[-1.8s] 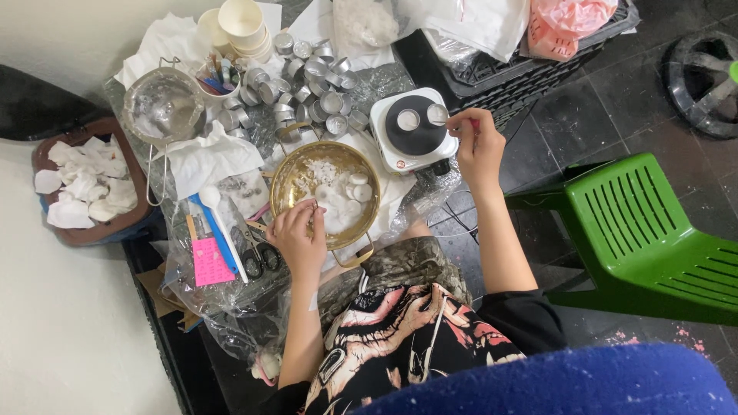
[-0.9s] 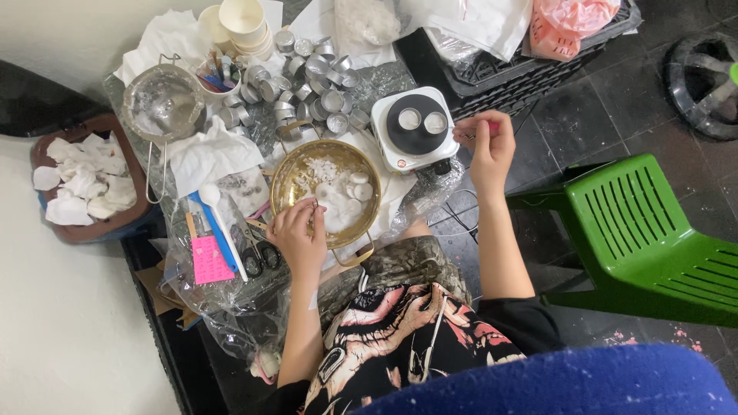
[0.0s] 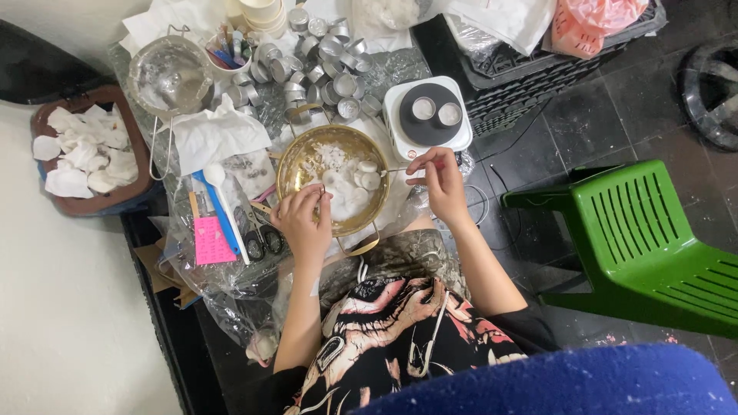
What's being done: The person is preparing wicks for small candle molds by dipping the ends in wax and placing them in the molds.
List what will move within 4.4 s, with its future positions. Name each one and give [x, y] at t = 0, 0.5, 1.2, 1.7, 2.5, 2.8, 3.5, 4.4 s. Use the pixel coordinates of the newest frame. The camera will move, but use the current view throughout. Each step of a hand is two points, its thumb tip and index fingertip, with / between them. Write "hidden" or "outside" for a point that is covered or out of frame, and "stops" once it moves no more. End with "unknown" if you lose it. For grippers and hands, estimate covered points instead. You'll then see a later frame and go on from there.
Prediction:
pink-handled needle tool: [413, 168] [417, 173] [452, 169] [461, 112] [476, 117] stops
right hand: [427, 163]/[424, 158] [424, 163]/[420, 163] [466, 156]/[459, 149] [464, 103]/[459, 98] [493, 107]/[486, 105] [491, 106]/[484, 104] [491, 105]/[485, 102] [482, 110]/[477, 108]

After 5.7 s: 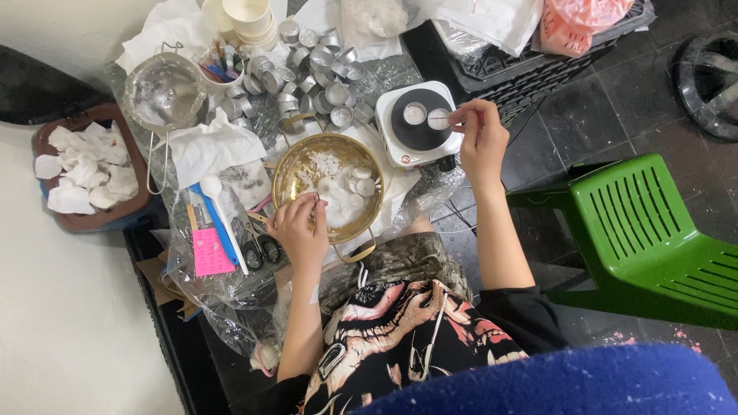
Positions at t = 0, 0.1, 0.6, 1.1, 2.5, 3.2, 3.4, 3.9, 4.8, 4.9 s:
right hand: [471, 109]/[464, 107] [474, 109]/[468, 106] [480, 106]/[474, 104] [472, 111]/[466, 108] [486, 111]/[479, 110] [477, 113]/[468, 111] stops

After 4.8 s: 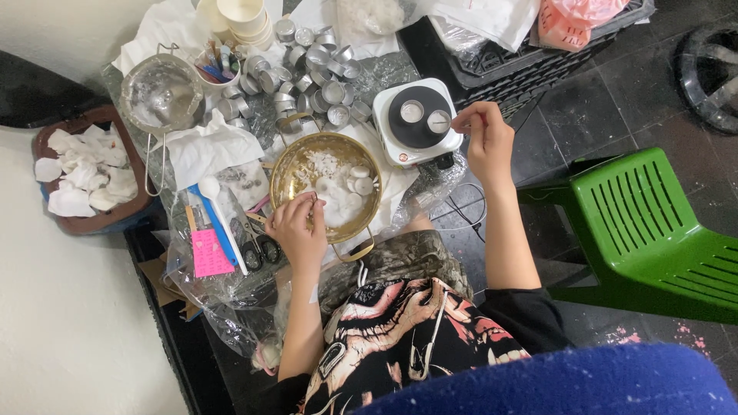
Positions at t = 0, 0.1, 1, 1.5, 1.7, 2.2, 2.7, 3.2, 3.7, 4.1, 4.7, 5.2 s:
pink-handled needle tool: [459, 121] [459, 121] [466, 124] [445, 114] [431, 116] [437, 115] [434, 146] [349, 200] [336, 213] [337, 219] [309, 237] [309, 237]
metal tweezers: [315, 199] [315, 199] [315, 198] [316, 201] [316, 202] [316, 201] [319, 199] [332, 197] [331, 199] [345, 208] [431, 115] [430, 119]
left hand: [320, 203]/[322, 207] [320, 203]/[322, 207] [321, 203]/[322, 205] [321, 205]/[322, 207] [321, 205]/[323, 207] [321, 205]/[323, 206] [325, 203]/[322, 198] [339, 200]/[329, 183] [322, 201]/[341, 204] [334, 208]/[339, 228] [305, 227]/[331, 224] [307, 225]/[334, 225]
right hand: [476, 112]/[467, 112] [477, 112]/[466, 112] [482, 114]/[473, 115] [460, 104]/[451, 104] [442, 106]/[433, 106] [449, 101]/[440, 101] [450, 153]/[446, 145] [367, 209]/[359, 199] [352, 232]/[340, 197] [353, 216]/[340, 200] [430, 118]/[434, 113] [430, 124]/[431, 120]

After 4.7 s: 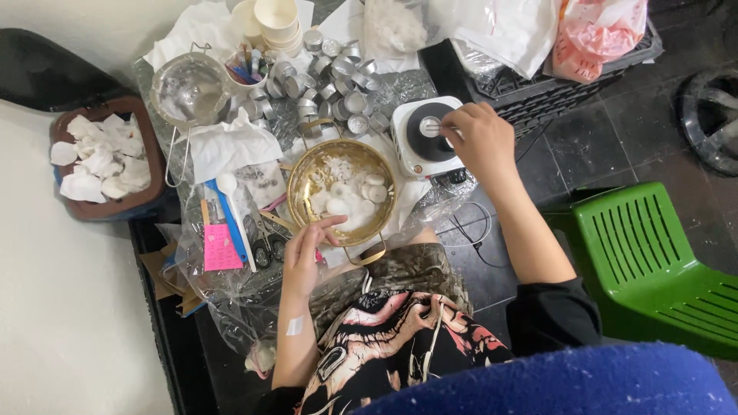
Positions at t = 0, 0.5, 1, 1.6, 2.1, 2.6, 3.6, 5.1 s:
aluminium tealight cup with wax: [430, 126] [427, 125] [382, 166] [373, 183] [375, 183] [370, 190] [352, 69] hidden
pink-handled needle tool: [316, 236] [316, 236] [301, 232] [306, 226] [305, 216] [316, 211] [321, 210] [315, 206]
metal tweezers: [443, 127] [441, 131] [404, 174] [389, 187] [391, 191] [382, 198] [366, 69] [471, 137]
left hand: [313, 226]/[337, 226] [315, 224]/[341, 227] [293, 220]/[314, 229] [298, 216]/[321, 215] [310, 211]/[325, 211] [321, 213]/[321, 227] [324, 212]/[323, 226] [319, 209]/[319, 221]
right hand: [442, 129]/[446, 124] [441, 135]/[442, 131] [403, 171]/[406, 169] [395, 190]/[392, 195] [398, 192]/[396, 195] [387, 201]/[385, 202] [362, 68]/[371, 68] [479, 143]/[479, 132]

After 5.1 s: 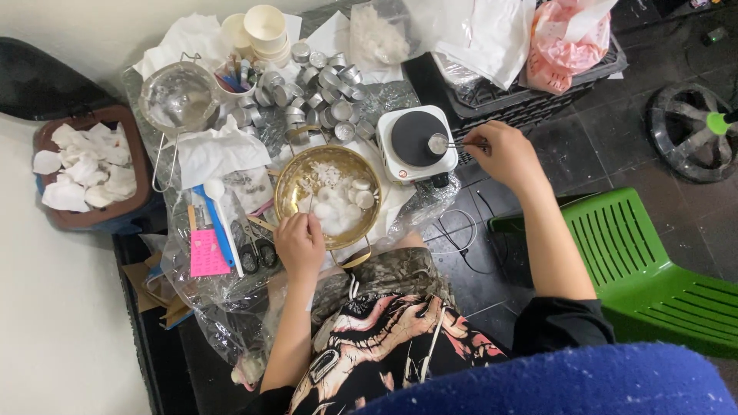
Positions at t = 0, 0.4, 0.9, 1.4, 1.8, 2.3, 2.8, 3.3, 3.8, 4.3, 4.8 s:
aluminium tealight cup with wax: [438, 144] [436, 141] [426, 137] stops
metal tweezers: [460, 144] [449, 140] [447, 135] [439, 135] [443, 130] [430, 130] [431, 131] [443, 134] [433, 132] [442, 134] [439, 131]
right hand: [468, 150]/[468, 140] [447, 146]/[449, 138] [449, 138]/[450, 131] [438, 139]/[441, 134] [445, 134]/[444, 128] [434, 131]/[435, 129] [433, 130]/[433, 126] [443, 138]/[444, 134] stops

